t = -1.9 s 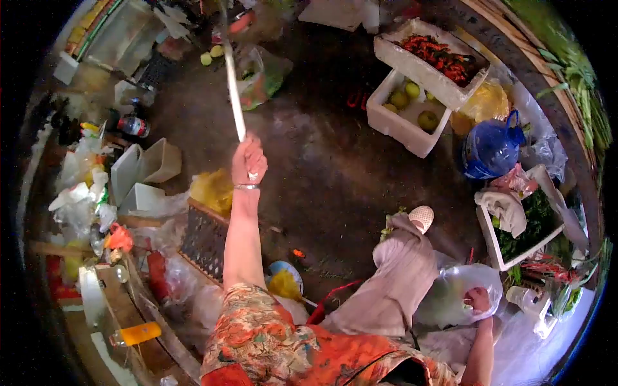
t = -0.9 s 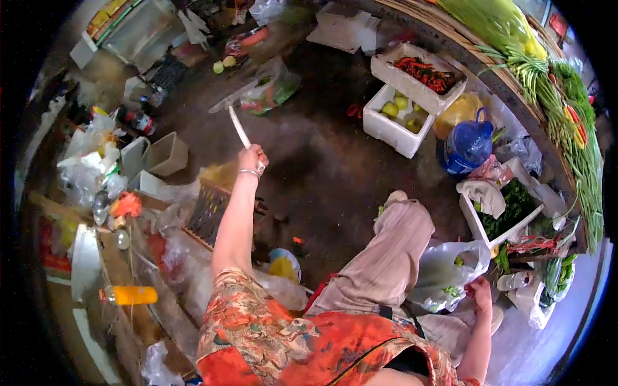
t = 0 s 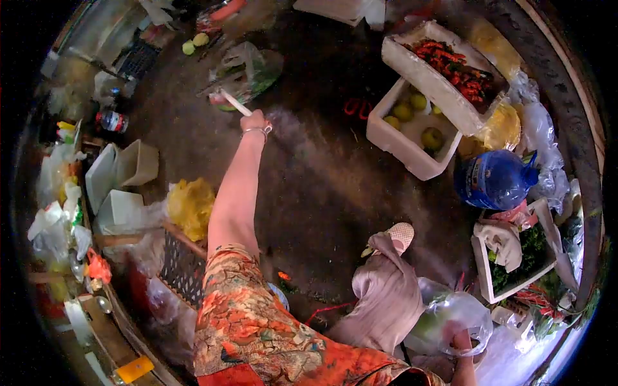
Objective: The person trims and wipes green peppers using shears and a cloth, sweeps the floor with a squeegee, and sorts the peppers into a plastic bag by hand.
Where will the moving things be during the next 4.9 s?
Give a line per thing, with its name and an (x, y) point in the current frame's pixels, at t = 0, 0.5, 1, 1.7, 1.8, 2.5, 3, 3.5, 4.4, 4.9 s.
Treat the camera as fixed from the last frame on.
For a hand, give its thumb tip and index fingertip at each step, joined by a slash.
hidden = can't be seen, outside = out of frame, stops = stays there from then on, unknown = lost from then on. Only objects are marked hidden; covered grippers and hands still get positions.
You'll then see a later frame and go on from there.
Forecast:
white-handled squeegee: (233, 101) (250, 70) (178, 160) (94, 313) (126, 235) (207, 121) (243, 135) (238, 130) (218, 316) (235, 366)
plastic bag full of mixed peppers: (247, 74) (244, 73) (227, 78) (247, 96) (247, 96) (247, 96) (253, 89) (253, 83) (260, 147) (295, 194)
clear plastic bag with green scraps: (448, 320) (451, 322) (446, 331) (437, 346) (438, 340) (446, 330) (447, 328) (445, 329) (437, 342) (439, 355)
left hand: (259, 111)/(259, 115) (266, 75)/(264, 85) (198, 207)/(198, 218) (199, 344)/(190, 341) (201, 281)/(193, 279) (232, 165)/(225, 163) (265, 161)/(261, 165) (253, 159)/(247, 174) (236, 373)/(238, 374) outside
right hand: (448, 328)/(447, 328) (445, 327)/(443, 327) (437, 349)/(438, 344) (451, 349)/(449, 342) (449, 345)/(449, 339) (441, 341)/(440, 338) (441, 338)/(438, 337) (445, 336)/(441, 335) (445, 349)/(440, 340) (452, 353)/(450, 346)

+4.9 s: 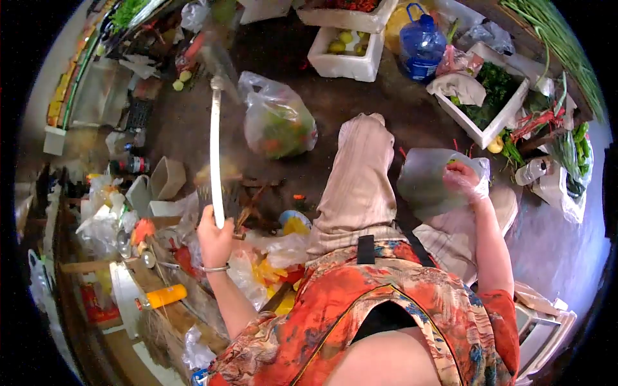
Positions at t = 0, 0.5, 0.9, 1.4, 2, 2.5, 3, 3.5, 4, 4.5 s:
white-handled squeegee: (214, 135) (219, 140) (200, 141) (263, 233) (236, 247) (210, 263) stops
plastic bag full of mixed peppers: (277, 120) (281, 121) (281, 121) (281, 121) (281, 121) (281, 121) (288, 121) (286, 117) (282, 116) (284, 86)
clear plastic bag with green scraps: (439, 180) (440, 181) (441, 178) (444, 179) (446, 196) (494, 190) (540, 206) (530, 222) (506, 217) (518, 244)
left hand: (227, 218)/(224, 212) (186, 248)/(181, 229) (180, 239)/(173, 219) (228, 260)/(229, 250) (223, 241)/(224, 239) (269, 111)/(251, 95) (287, 105)/(278, 98) (292, 113)/(277, 95) (293, 108)/(290, 107) (258, 31)/(260, 41)
right hand: (448, 170)/(446, 169) (454, 179)/(452, 174) (457, 182)/(453, 176) (456, 179)/(452, 176) (471, 203)/(473, 192) (542, 166)/(543, 159) (587, 197)/(589, 190) (562, 226)/(562, 221) (532, 258)/(530, 259) (535, 217)/(538, 206)

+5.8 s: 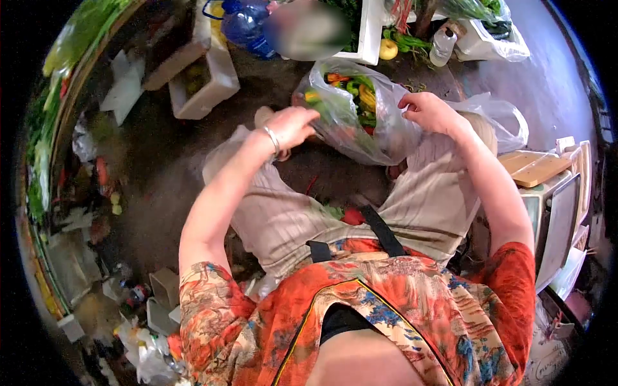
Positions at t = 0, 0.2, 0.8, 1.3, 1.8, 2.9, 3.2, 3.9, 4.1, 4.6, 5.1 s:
plastic bag full of mixed peppers: (355, 111) (354, 106) (345, 109) (341, 112) (342, 116) (340, 109) (342, 109) (342, 118) (347, 126) stops
bunch of long green peppers: hidden hidden hidden hidden (329, 118) (327, 140) (350, 144) (340, 80) (343, 55) (334, 51) (326, 47)
left hand: (312, 131)/(316, 116) (310, 97)/(315, 83) (286, 126)/(304, 112) (275, 109)/(280, 105) (277, 111)/(278, 106) (284, 109)/(286, 108) (285, 110)/(288, 110) (291, 105)/(292, 97) (324, 92)/(325, 63) (306, 60)/(309, 53) (299, 48)/(304, 41)
right hand: (408, 111)/(405, 103) (381, 110)/(378, 101) (295, 140)/(289, 133) (338, 113)/(340, 93) (326, 139)/(327, 120) (344, 149)/(338, 131) (362, 156)/(357, 132) (346, 94)/(338, 86) (354, 67)/(337, 65) (357, 61)/(337, 51) (348, 66)/(326, 48)

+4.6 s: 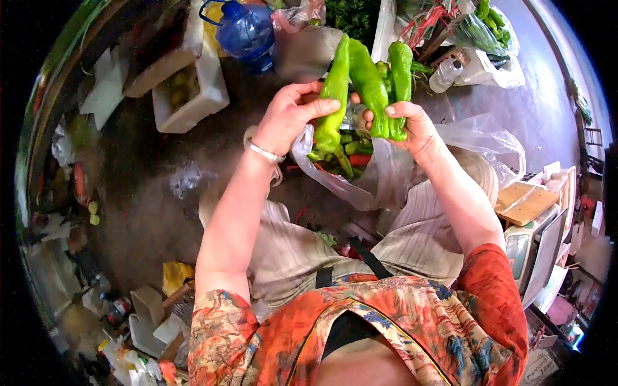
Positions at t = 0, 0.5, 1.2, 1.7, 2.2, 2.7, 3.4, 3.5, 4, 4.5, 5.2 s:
bunch of long green peppers: (363, 92) (355, 85) (346, 87) (339, 85) (329, 87) (329, 88) (332, 94) (334, 93) (333, 88) (372, 71) (356, 86)
left hand: (338, 104)/(338, 92) (331, 87)/(333, 76) (332, 98)/(331, 74) (337, 92)/(329, 69) (343, 89)/(331, 67) (317, 80)/(334, 74) (321, 93)/(349, 74) (321, 94)/(351, 74) (325, 94)/(333, 77) (337, 81)/(356, 60) (340, 80)/(350, 74)
right hand: (390, 110)/(365, 91) (384, 118)/(355, 87) (377, 110)/(366, 86) (362, 98)/(367, 74) (352, 100)/(355, 69) (374, 80)/(356, 77) (368, 96)/(364, 79) (370, 95)/(366, 78) (350, 109)/(358, 73) (374, 91)/(372, 71) (367, 92)/(349, 86)

